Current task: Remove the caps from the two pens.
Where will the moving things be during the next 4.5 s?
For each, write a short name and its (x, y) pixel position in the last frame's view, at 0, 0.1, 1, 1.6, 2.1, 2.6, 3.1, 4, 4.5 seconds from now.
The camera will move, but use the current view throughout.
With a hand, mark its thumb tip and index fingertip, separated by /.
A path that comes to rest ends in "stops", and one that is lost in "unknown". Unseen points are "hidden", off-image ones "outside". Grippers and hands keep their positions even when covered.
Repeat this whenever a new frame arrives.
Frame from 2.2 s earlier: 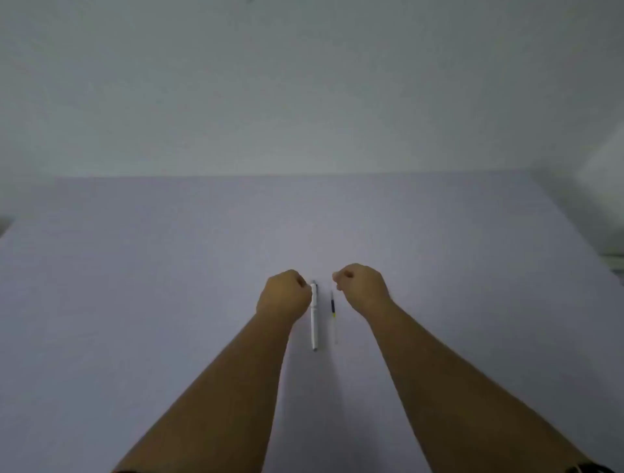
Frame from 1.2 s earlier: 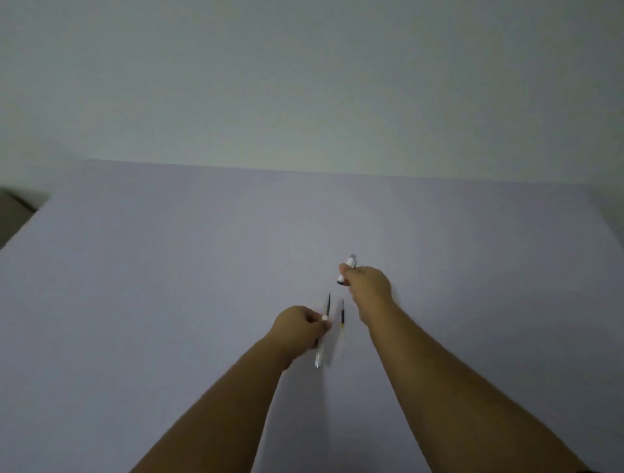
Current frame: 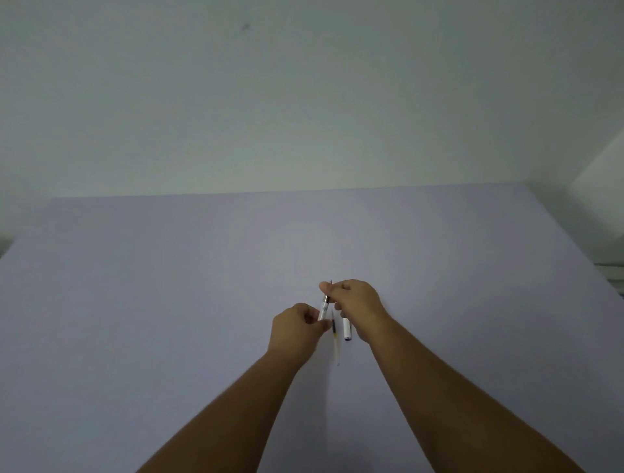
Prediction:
silver pen tip section: (328, 294) (327, 292) (333, 287) (332, 283) (334, 280) (335, 281) (337, 282) (337, 272) (362, 305)
left hand: (327, 318)/(320, 320) (326, 317)/(320, 320) (330, 311)/(339, 318) (331, 306)/(337, 317) (332, 305)/(338, 316) (333, 305)/(340, 318) (334, 307)/(340, 320) (334, 303)/(339, 315) (328, 310)/(331, 320)
right hand: (321, 282)/(326, 296) (318, 285)/(325, 297) (321, 287)/(322, 286) (322, 280)/(323, 278) (324, 276)/(328, 280) (329, 282)/(327, 273) (326, 281)/(331, 266) (329, 266)/(325, 271) (360, 303)/(359, 312)

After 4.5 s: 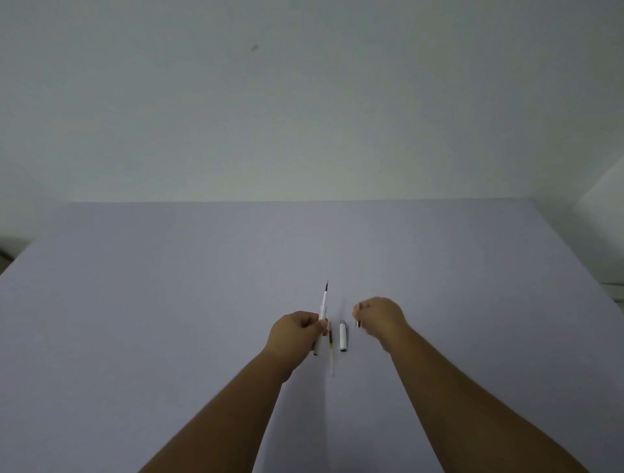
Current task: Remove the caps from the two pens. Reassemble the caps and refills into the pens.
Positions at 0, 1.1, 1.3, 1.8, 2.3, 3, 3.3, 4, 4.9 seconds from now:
white pen barrel: (320, 327) (327, 340) (314, 347) (318, 347) (316, 347) (312, 340) (301, 338) (308, 337) (326, 331)
silver pen tip section: (359, 316) (356, 336) stops
white refill with black tip: (326, 291) (341, 297) (370, 314) (370, 342) (369, 343) hidden hidden hidden (369, 348)
clear refill with dark and yellow bands: (331, 348) (331, 348) (331, 348) (331, 348) (331, 348) (330, 346) (326, 348) (321, 298) (329, 311)
left hand: (323, 320)/(326, 330) (331, 332)/(332, 333) (317, 336)/(314, 333) (321, 338)/(314, 334) (310, 324)/(304, 337) (310, 340)/(304, 336) (300, 341)/(297, 334) (307, 341)/(309, 333) (326, 333)/(326, 325)
right hand: (356, 314)/(356, 323) (346, 283)/(345, 289) (371, 300)/(369, 309) (365, 327)/(366, 336) (369, 322)/(371, 327) (328, 327)/(338, 327) (328, 330)/(334, 333) (326, 287)/(326, 289) (364, 330)/(366, 341)

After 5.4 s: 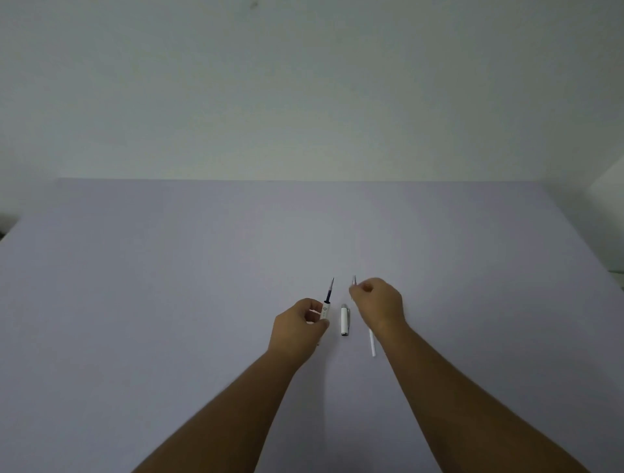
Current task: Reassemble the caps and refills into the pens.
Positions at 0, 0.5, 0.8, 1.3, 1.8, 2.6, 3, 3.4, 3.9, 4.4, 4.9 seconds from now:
white pen barrel: (324, 317) (328, 310) (326, 310) (327, 307) (334, 306) (337, 303) (341, 301) (336, 298) (338, 299) (329, 300) (302, 324)
silver pen tip section: (354, 285) (347, 262) (342, 267) (337, 280) (344, 279) (349, 276) (351, 273) (347, 271) (348, 270) (337, 273) (308, 294)
left hand: (325, 317)/(326, 311) (330, 310)/(330, 302) (328, 309)/(328, 302) (327, 306)/(328, 300) (333, 306)/(330, 302) (337, 301)/(334, 296) (339, 300)/(336, 294) (336, 298)/(333, 293) (337, 296)/(333, 291) (329, 299)/(326, 296) (307, 320)/(303, 316)
right hand: (354, 287)/(354, 296) (345, 262)/(345, 262) (340, 270)/(340, 266) (332, 279)/(330, 275) (327, 276)/(345, 290) (333, 271)/(343, 282) (337, 269)/(335, 272) (340, 271)/(337, 274) (339, 270)/(335, 270) (331, 267)/(329, 275) (343, 310)/(351, 307)

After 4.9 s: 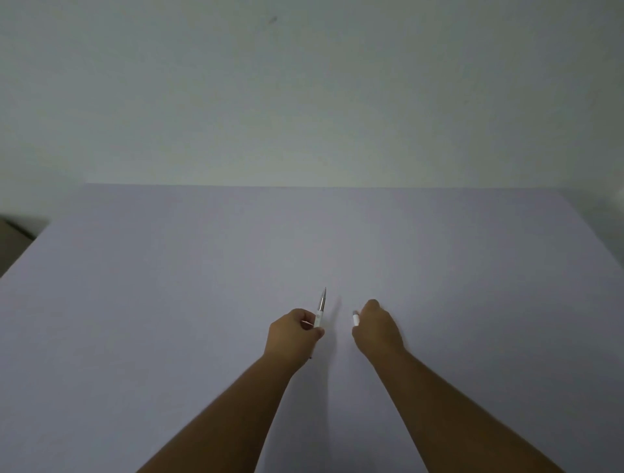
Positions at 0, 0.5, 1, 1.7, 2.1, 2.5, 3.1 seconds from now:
white pen barrel: (316, 330) (330, 328) (335, 320) (328, 342) stops
white pen cap: (356, 320) (353, 271) (348, 287) (333, 302) (334, 306) stops
silver pen tip section: (323, 299) (341, 299) hidden hidden hidden hidden hidden
white refill with black tip: (388, 344) (388, 344) (388, 344) (384, 337) (354, 335) (350, 332) (350, 331)
left hand: (322, 326)/(317, 321) (335, 327)/(331, 320) (337, 320)/(335, 317) (331, 333)/(331, 329) (335, 335)/(327, 328) stops
right hand: (357, 316)/(365, 314) (346, 271)/(349, 266) (340, 289)/(343, 286) (385, 331)/(387, 329) (357, 332)/(356, 326) (351, 329)/(353, 326) (347, 326)/(352, 326)

